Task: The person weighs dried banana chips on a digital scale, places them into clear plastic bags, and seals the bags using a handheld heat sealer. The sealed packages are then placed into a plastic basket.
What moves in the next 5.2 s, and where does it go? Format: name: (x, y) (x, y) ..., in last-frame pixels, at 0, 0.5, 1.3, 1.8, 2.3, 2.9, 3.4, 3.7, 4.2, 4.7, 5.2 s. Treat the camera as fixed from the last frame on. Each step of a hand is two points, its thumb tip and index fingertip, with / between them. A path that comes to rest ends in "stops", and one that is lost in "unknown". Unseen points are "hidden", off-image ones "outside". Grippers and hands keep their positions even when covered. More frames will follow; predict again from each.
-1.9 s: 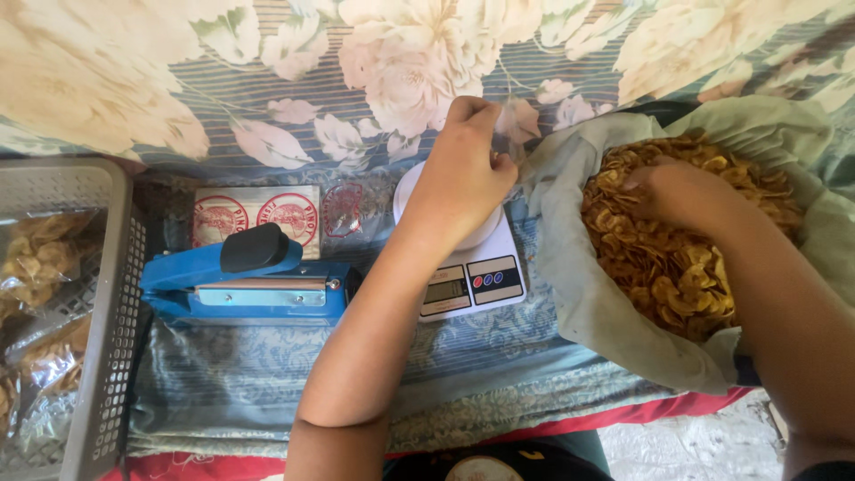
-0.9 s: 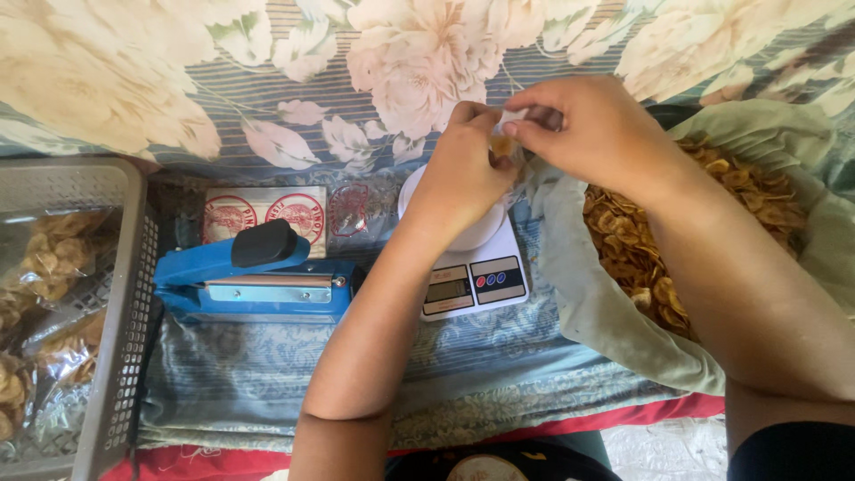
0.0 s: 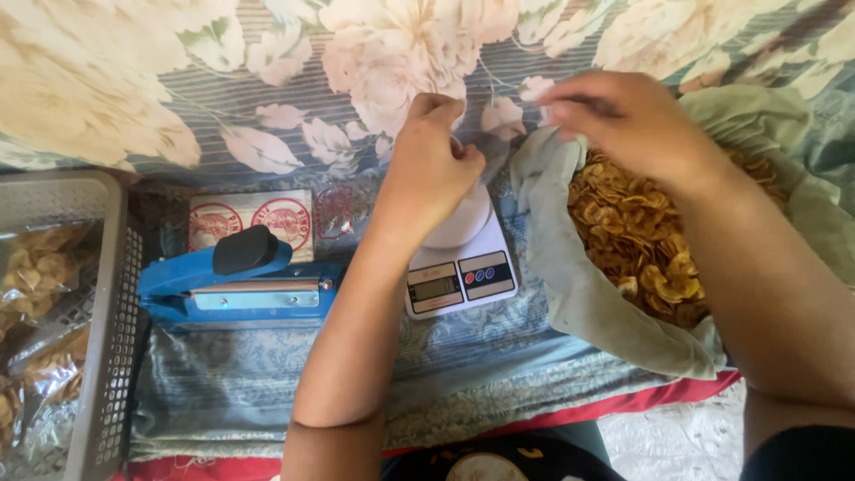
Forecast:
clear plastic bag of banana chips: (486, 154) (488, 155) (488, 151) (491, 147) (454, 164) (458, 154) (449, 181) (439, 190) (447, 203) (450, 208) (456, 194)
left hand: (467, 149)/(463, 106) (464, 150)/(461, 103) (468, 152)/(464, 101) (472, 158)/(466, 109) (443, 126)/(430, 104) (450, 130)/(424, 140) (439, 152)/(437, 147) (423, 147)/(422, 143) (430, 151)/(429, 147) (444, 159)/(439, 157) (443, 160)/(439, 156)
right hand: (558, 125)/(550, 117) (628, 176)/(622, 170) (599, 203)/(594, 191) (517, 122)/(501, 89) (491, 155)/(490, 143) (497, 141)/(499, 135) (487, 199)/(476, 191) (497, 224)/(479, 209) (539, 240)/(511, 237) (522, 249)/(499, 242) (481, 227)/(457, 194)

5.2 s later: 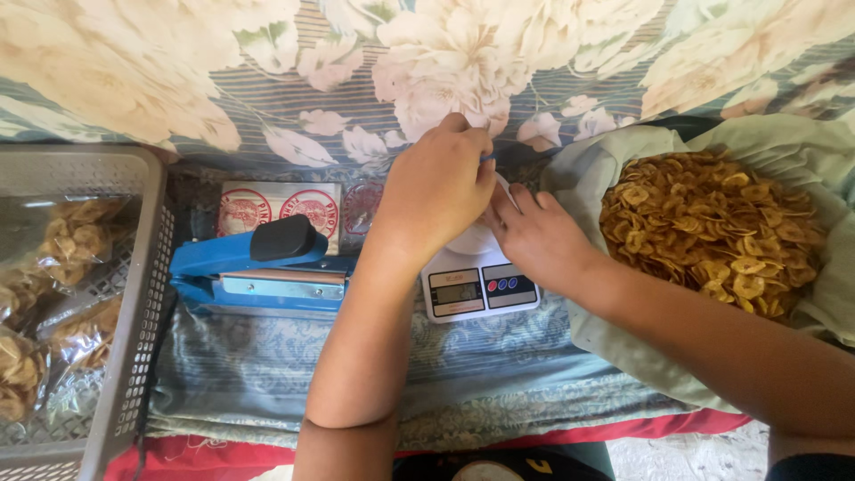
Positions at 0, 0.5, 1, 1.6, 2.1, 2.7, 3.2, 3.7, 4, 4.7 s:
clear plastic bag of banana chips: (494, 198) (499, 194) (497, 190) (490, 193) (488, 192) (487, 199) (493, 196) (517, 196) (503, 206) (485, 186)
left hand: (488, 163)/(484, 158) (488, 187)/(483, 182) (479, 189)/(479, 177) (476, 186)/(476, 172) (474, 180)/(474, 172) (472, 202)/(468, 178) (477, 190)/(493, 184) (469, 196)/(512, 158) (473, 181)/(478, 177) (472, 170)/(467, 160)
right hand: (514, 233)/(492, 198) (508, 206)/(508, 195) (497, 200)/(503, 193) (499, 204)/(494, 193) (489, 210)/(499, 209) (610, 216)/(610, 205) (527, 241)/(502, 211) (540, 165)/(528, 162) (558, 187)/(542, 183) (525, 227)/(504, 220)

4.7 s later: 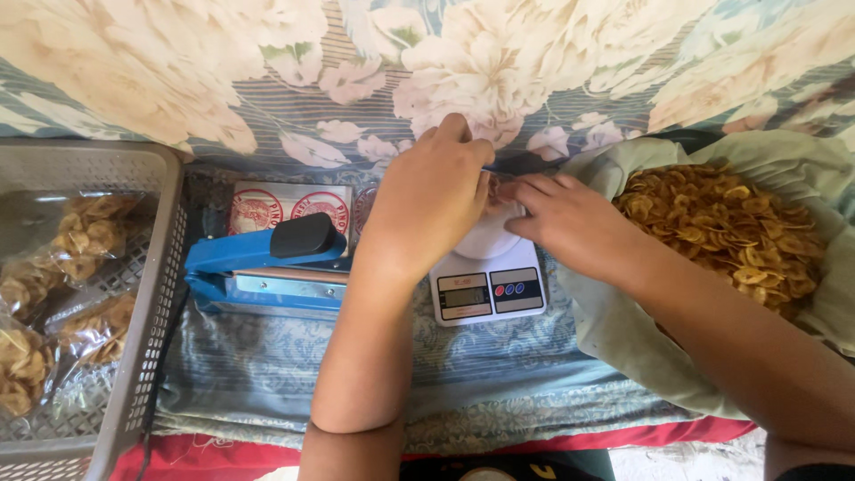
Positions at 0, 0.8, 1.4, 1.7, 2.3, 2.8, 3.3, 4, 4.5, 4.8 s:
clear plastic bag of banana chips: (497, 195) (500, 200) (521, 186) (530, 180) (516, 184) (511, 194) (503, 197) (488, 215) stops
left hand: (486, 180)/(482, 170) (476, 182)/(483, 160) (506, 209)/(508, 198) (512, 184)/(519, 169) (509, 146)/(509, 134) (507, 144)/(508, 133) (502, 150)/(503, 142) (493, 184)/(488, 151) (490, 182)/(480, 158) (472, 184)/(478, 166)
right hand: (534, 236)/(514, 229) (541, 283)/(506, 257) (654, 201)/(648, 186) (646, 223)/(640, 203) (662, 206)/(671, 201) (640, 232)/(647, 231) (535, 182)/(535, 168) (583, 214)/(573, 199) (568, 268)/(555, 251) (546, 283)/(517, 251)

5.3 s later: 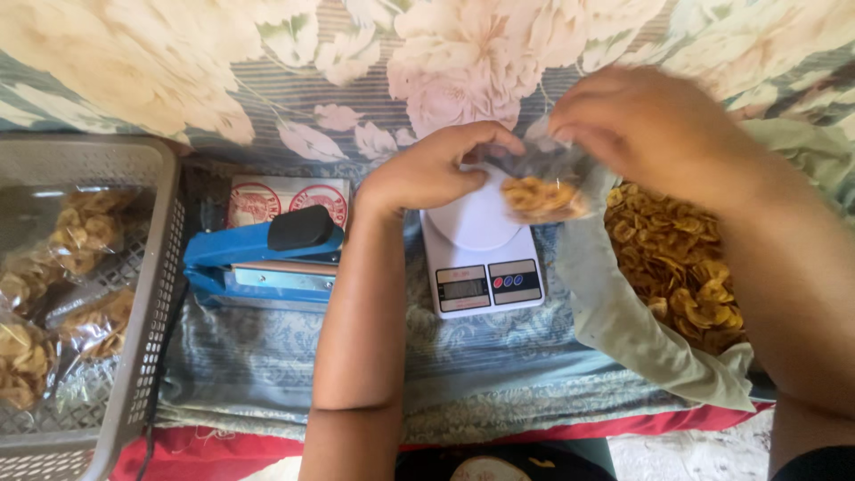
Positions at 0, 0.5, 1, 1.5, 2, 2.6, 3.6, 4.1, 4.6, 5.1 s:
clear plastic bag of banana chips: (542, 187) (554, 104) (507, 64) (504, 76) (503, 99) (529, 107) (528, 130) (523, 131) (510, 129) (529, 122)
left hand: (483, 179)/(521, 143) (540, 120)/(539, 85) (481, 61)/(486, 37) (467, 52)/(481, 42) (485, 88)/(496, 80) (492, 125)/(494, 93) (529, 119)/(537, 108) (506, 106)/(526, 99) (501, 89)/(515, 86) (508, 82)/(524, 84)
right hand: (573, 144)/(557, 132) (649, 28)/outside (552, 30)/(542, 27) (562, 51)/(550, 41) (543, 75)/(539, 65) (577, 85)/(575, 77) (544, 105)/(566, 78) (557, 95)/(565, 83) (540, 107)/(548, 98) (575, 92)/(576, 97)

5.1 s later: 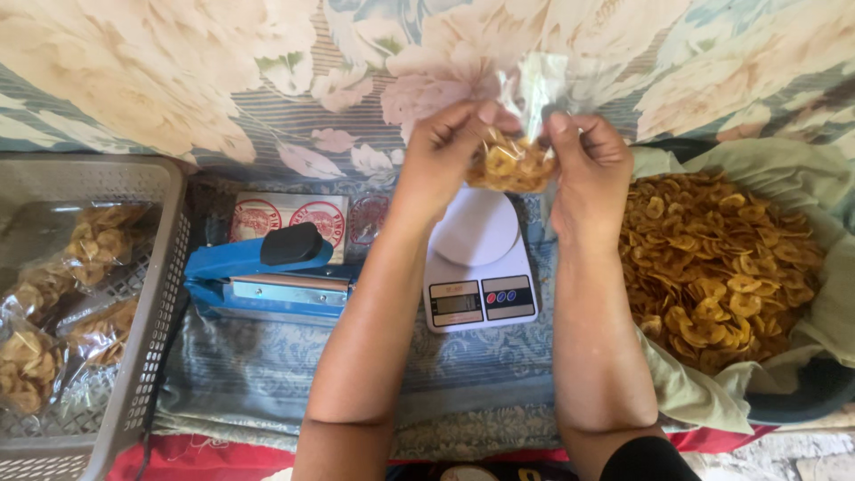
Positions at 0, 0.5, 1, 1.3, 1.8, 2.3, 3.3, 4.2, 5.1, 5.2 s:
clear plastic bag of banana chips: (514, 150) (510, 156) (507, 167) (494, 166) (466, 142) (272, 316) (271, 319) (257, 318) (257, 308) (256, 307)
left hand: (491, 113)/(508, 114) (493, 134)/(495, 134) (479, 117)/(492, 122) (475, 113)/(485, 123) (449, 151)/(386, 105) (255, 328)/(245, 305) (276, 322)/(258, 302) (292, 328)/(225, 311) stops
right hand: (557, 121)/(559, 125) (544, 126)/(544, 116) (555, 120)/(539, 118) (543, 125)/(535, 108) (493, 106)/(478, 103) (278, 291)/(268, 269) (317, 334)/(269, 312) (326, 241)/(266, 211) (287, 300)/(260, 274) (284, 302)/(257, 276)

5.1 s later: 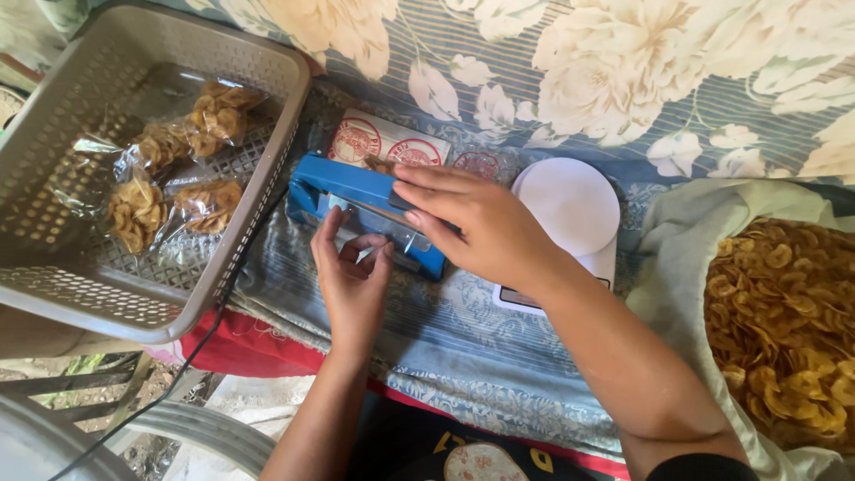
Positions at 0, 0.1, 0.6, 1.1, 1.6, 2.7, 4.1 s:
clear plastic bag of banana chips: (374, 220) (373, 220) (376, 214) (390, 181) (390, 181) (386, 184) (558, 187)
left hand: (389, 250)/(339, 208) (387, 250)/(337, 210) (388, 252)/(339, 209) (370, 245)/(315, 216) (358, 241)/(314, 221) (360, 229)/(370, 236) (551, 173)/(519, 122)
right hand: (413, 222)/(396, 187) (409, 223)/(392, 188) (420, 230)/(401, 197) (433, 235)/(410, 205) (432, 235)/(410, 205) (430, 237)/(410, 207) (566, 185)/(552, 160)

